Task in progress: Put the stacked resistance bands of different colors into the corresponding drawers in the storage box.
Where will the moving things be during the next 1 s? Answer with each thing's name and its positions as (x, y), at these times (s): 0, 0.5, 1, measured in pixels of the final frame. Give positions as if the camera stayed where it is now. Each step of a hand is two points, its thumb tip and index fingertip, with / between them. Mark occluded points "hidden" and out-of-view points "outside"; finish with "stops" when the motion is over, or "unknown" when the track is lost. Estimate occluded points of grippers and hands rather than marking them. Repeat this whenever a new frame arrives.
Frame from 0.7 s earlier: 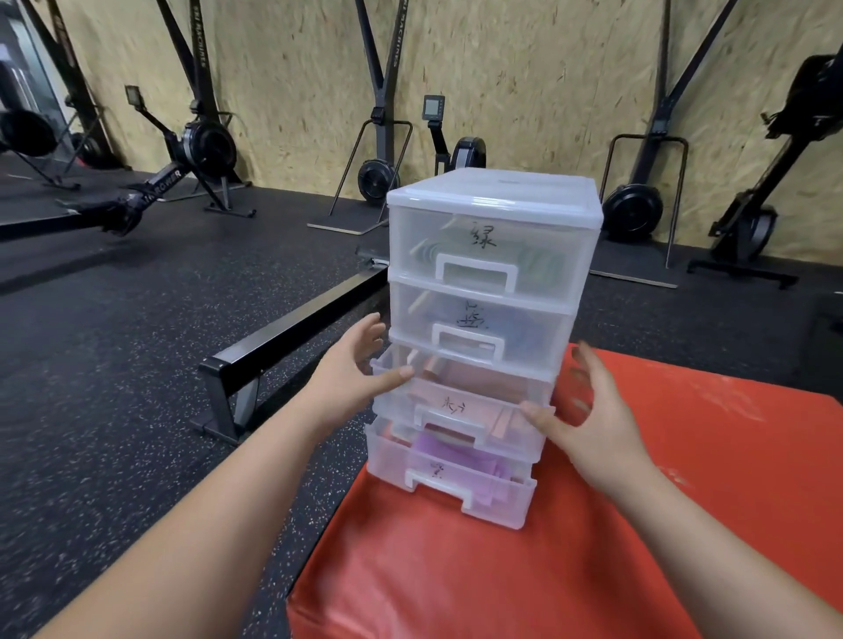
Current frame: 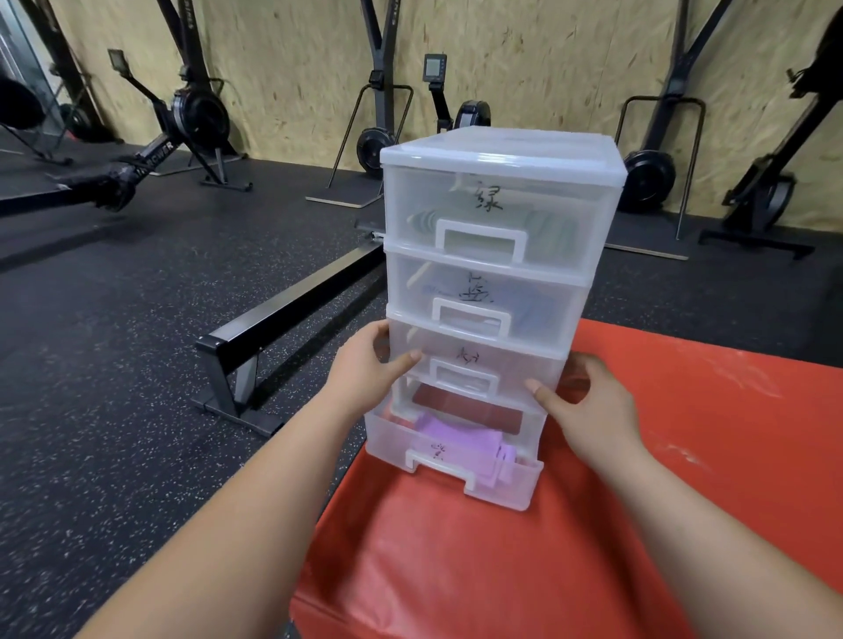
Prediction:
translucent drawer with purple bands: (450, 458) (453, 439) (463, 417)
left hand: (423, 353)/(402, 326) (401, 436)/(377, 380) (416, 397)/(392, 384)
right hand: (528, 384)/(554, 359) (505, 481)/(542, 403) (512, 433)/(539, 403)

